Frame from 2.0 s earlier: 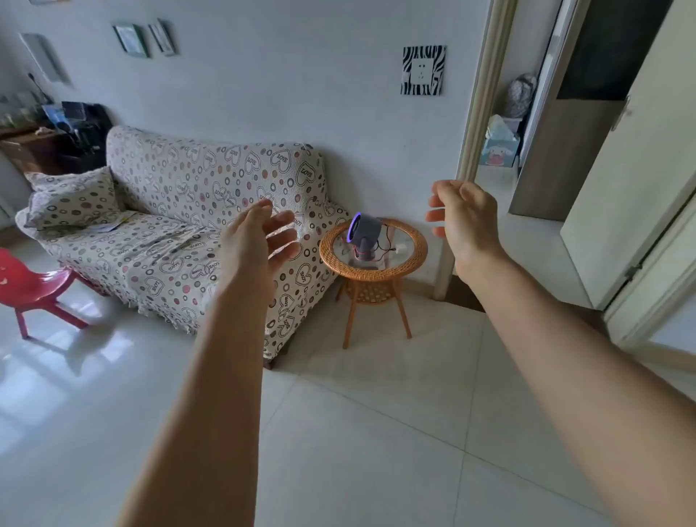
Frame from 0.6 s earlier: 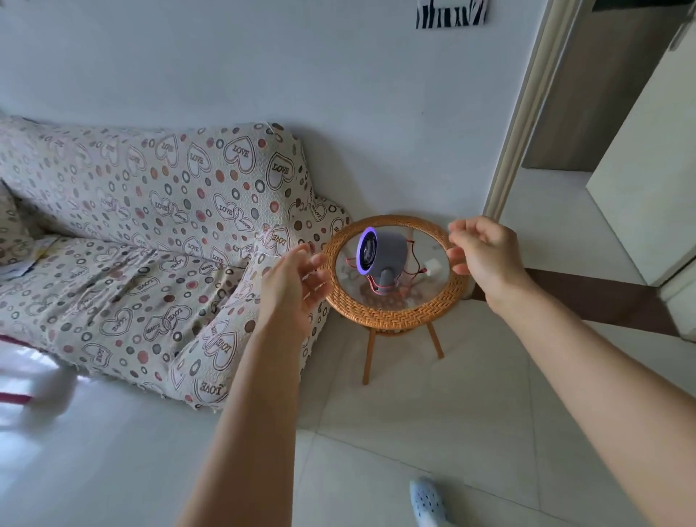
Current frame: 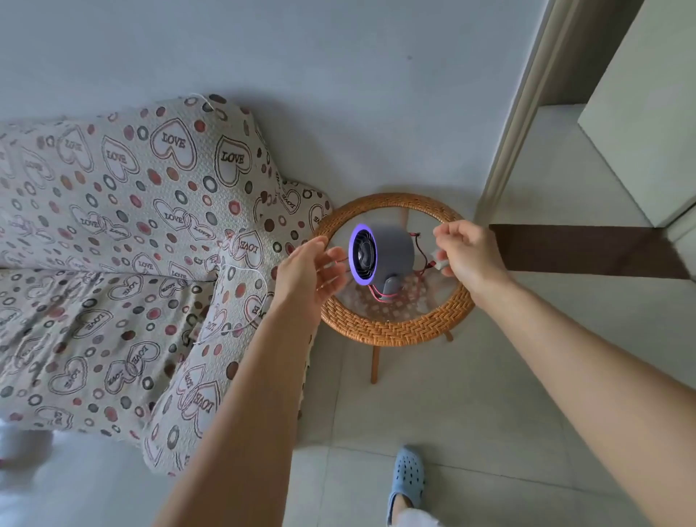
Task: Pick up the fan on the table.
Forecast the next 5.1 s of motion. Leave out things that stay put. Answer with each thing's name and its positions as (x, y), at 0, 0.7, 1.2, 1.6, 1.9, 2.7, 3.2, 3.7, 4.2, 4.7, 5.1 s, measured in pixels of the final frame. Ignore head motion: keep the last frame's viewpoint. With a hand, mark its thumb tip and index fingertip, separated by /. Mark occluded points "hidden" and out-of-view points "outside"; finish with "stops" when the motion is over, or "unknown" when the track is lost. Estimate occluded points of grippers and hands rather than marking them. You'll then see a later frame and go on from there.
gray desk fan with purple rim: (381, 256) (381, 256) (381, 256) (381, 256) (381, 256) (385, 252) (400, 241) (409, 232) (397, 221) (402, 164) (411, 90)
white plug adapter: (437, 259) (437, 259) (437, 259) hidden hidden hidden (423, 295) (431, 287) (426, 284) (424, 245) (436, 206)
red power cord: (383, 297) (383, 297) (383, 297) (390, 298) (388, 295) (386, 290) (400, 279) (398, 267) (393, 261) (391, 212) (392, 158)
left hand: (325, 244)/(332, 241) (341, 270)/(343, 271) (342, 272)/(351, 280) (344, 274)/(368, 283) (347, 275)/(371, 287) (366, 290)/(359, 282) (381, 258)/(380, 259) (384, 265)/(385, 265) (379, 262)/(380, 260) (377, 216)/(380, 213) (373, 165)/(373, 161)
right hand: (441, 231)/(434, 233) (438, 268)/(432, 263) (432, 282)/(429, 257) (422, 288)/(423, 279) (406, 283)/(408, 282) (389, 283)/(400, 279) (411, 276)/(413, 270) (418, 268)/(423, 262) (415, 257)/(421, 255) (418, 214)/(428, 206) (429, 168)/(436, 160)

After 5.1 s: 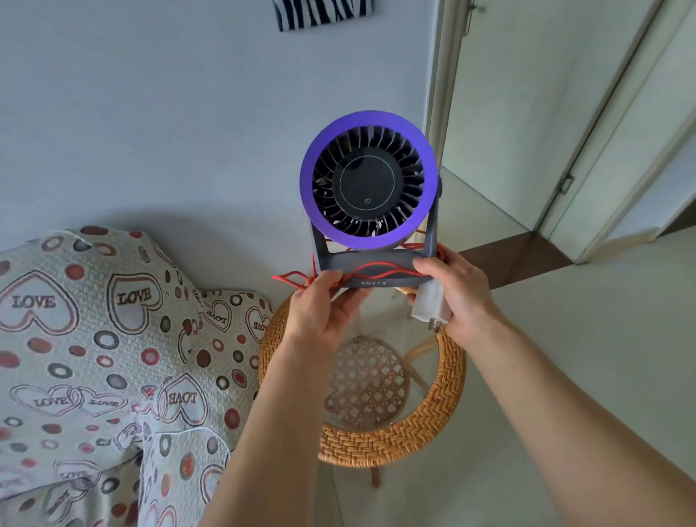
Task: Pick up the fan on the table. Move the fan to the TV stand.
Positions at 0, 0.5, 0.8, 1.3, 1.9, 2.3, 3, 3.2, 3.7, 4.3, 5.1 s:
gray desk fan with purple rim: (370, 192) (458, 70) outside hidden hidden hidden hidden hidden hidden hidden hidden
white plug adapter: (431, 302) (534, 278) outside hidden hidden hidden hidden hidden hidden hidden hidden
red power cord: (374, 268) (462, 210) outside hidden hidden hidden hidden hidden hidden hidden hidden
left hand: (346, 277)/(347, 274) (395, 221)/(403, 216) (542, 190)/(551, 182) unknown
right hand: (412, 265)/(412, 253) (526, 203)/(517, 186) outside unknown

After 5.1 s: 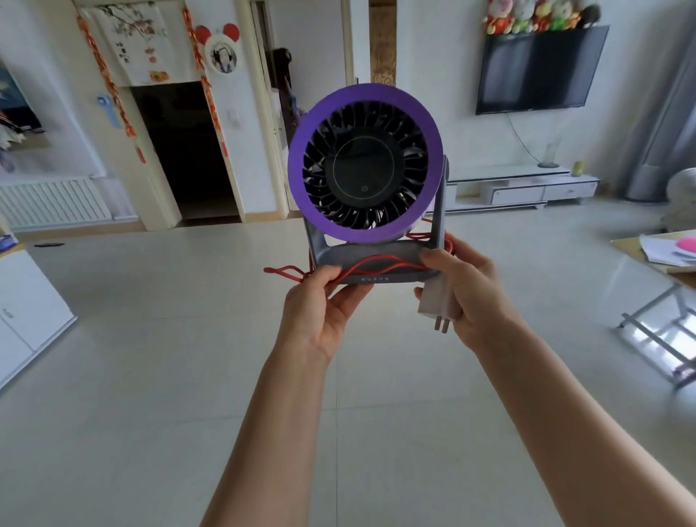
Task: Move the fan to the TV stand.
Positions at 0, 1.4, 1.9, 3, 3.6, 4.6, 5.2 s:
gray desk fan with purple rim: (367, 176) (404, 121) (414, 110) (424, 103) (435, 102) (431, 104) (434, 109)
white plug adapter: (437, 298) (424, 166) (434, 145) (435, 128) (447, 123) stops
red power cord: (374, 262) (403, 152) (415, 136) (423, 121) (435, 117) stops
left hand: (345, 270)/(351, 260) (391, 153)/(394, 150) (406, 137)/(408, 135) (416, 122)/(417, 121) (430, 118)/(431, 117) (424, 117)/(425, 115) (428, 121)/(427, 119)
right hand: (418, 255)/(423, 231) (419, 149)/(423, 144) (428, 132)/(430, 128) (432, 118)/(435, 116) (443, 114)/(445, 112) (438, 115)/(437, 116) (442, 118)/(441, 118)

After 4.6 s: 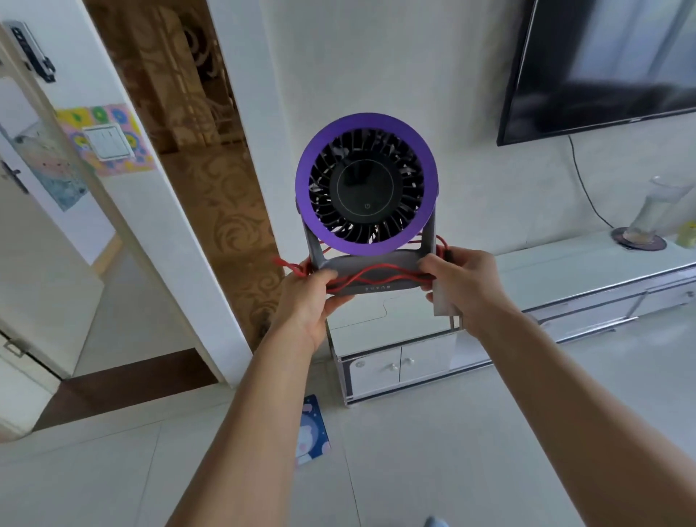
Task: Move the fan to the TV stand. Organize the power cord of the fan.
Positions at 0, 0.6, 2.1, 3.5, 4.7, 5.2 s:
gray desk fan with purple rim: (368, 193) (381, 161) (388, 245) (395, 289) (392, 284) (393, 283)
white plug adapter: (445, 300) (433, 211) hidden hidden (416, 288) (416, 288)
red power cord: (376, 272) (389, 209) (387, 273) (381, 315) (383, 313) (383, 309)
left hand: (336, 273)/(338, 262) (362, 215)/(360, 203) (378, 272)/(373, 261) (391, 307)/(380, 299) (388, 289)/(374, 270) (392, 291)/(384, 269)
right hand: (423, 264)/(418, 266) (418, 202)/(415, 203) (407, 262)/(405, 261) (414, 296)/(411, 295) (383, 319)/(384, 310) (383, 310)/(381, 311)

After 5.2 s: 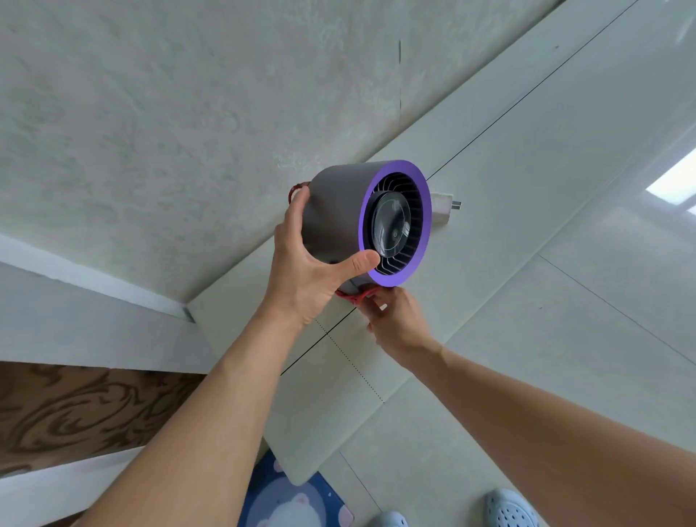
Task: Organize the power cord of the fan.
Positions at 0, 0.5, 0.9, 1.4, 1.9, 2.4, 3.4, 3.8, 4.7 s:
gray desk fan with purple rim: (367, 224) (374, 225) (375, 225) (373, 225) (371, 225) (370, 224) (371, 240) stops
red power cord: (359, 297) (386, 301) (394, 303) (391, 303) (391, 304) (391, 304) (384, 311) stops
left hand: (380, 260)/(314, 185) (406, 263)/(321, 205) (411, 263)/(325, 212) (414, 269)/(327, 211) (419, 272)/(330, 211) (420, 273)/(332, 210) (311, 248)/(305, 241) (280, 238)/(292, 234) (292, 169)/(295, 174)
right hand: (356, 294)/(355, 306) (377, 305)/(374, 310) (388, 308)/(379, 312) (395, 305)/(388, 312) (395, 300)/(389, 312) (399, 302)/(391, 312) (443, 300)/(417, 293) (460, 252)/(448, 243) (436, 217)/(429, 178)

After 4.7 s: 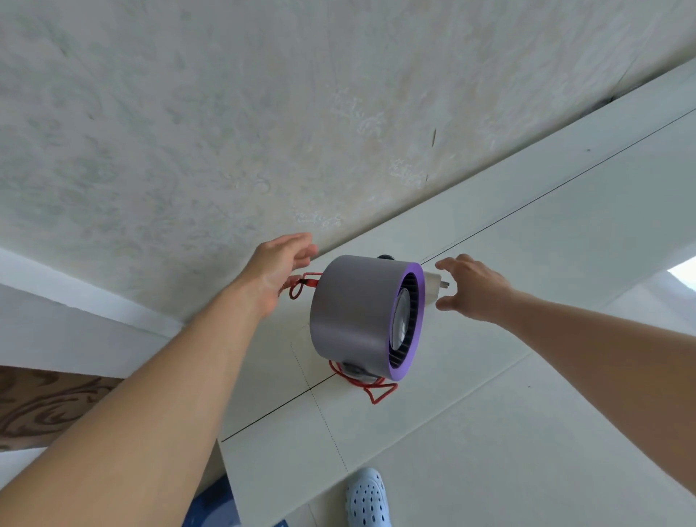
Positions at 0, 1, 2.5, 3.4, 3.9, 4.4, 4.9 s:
white plug adapter: (433, 287) (384, 223) (287, 264) (228, 302) (252, 344) (297, 422) (313, 431)
red power cord: (368, 385) (327, 263) (312, 376) (320, 407) (345, 447) (343, 502) (375, 399)
left hand: (309, 237)/(312, 237) (310, 274)/(307, 257) (295, 284)/(294, 266) (254, 302)/(235, 297) (293, 346)/(267, 327) (309, 435)/(303, 410) (320, 447)/(315, 432)
right hand: (436, 299)/(438, 258) (390, 234)/(375, 204) (282, 277)/(285, 256) (216, 263)/(271, 284) (232, 325)/(275, 338) (327, 394)/(315, 402) (402, 407)/(402, 400)

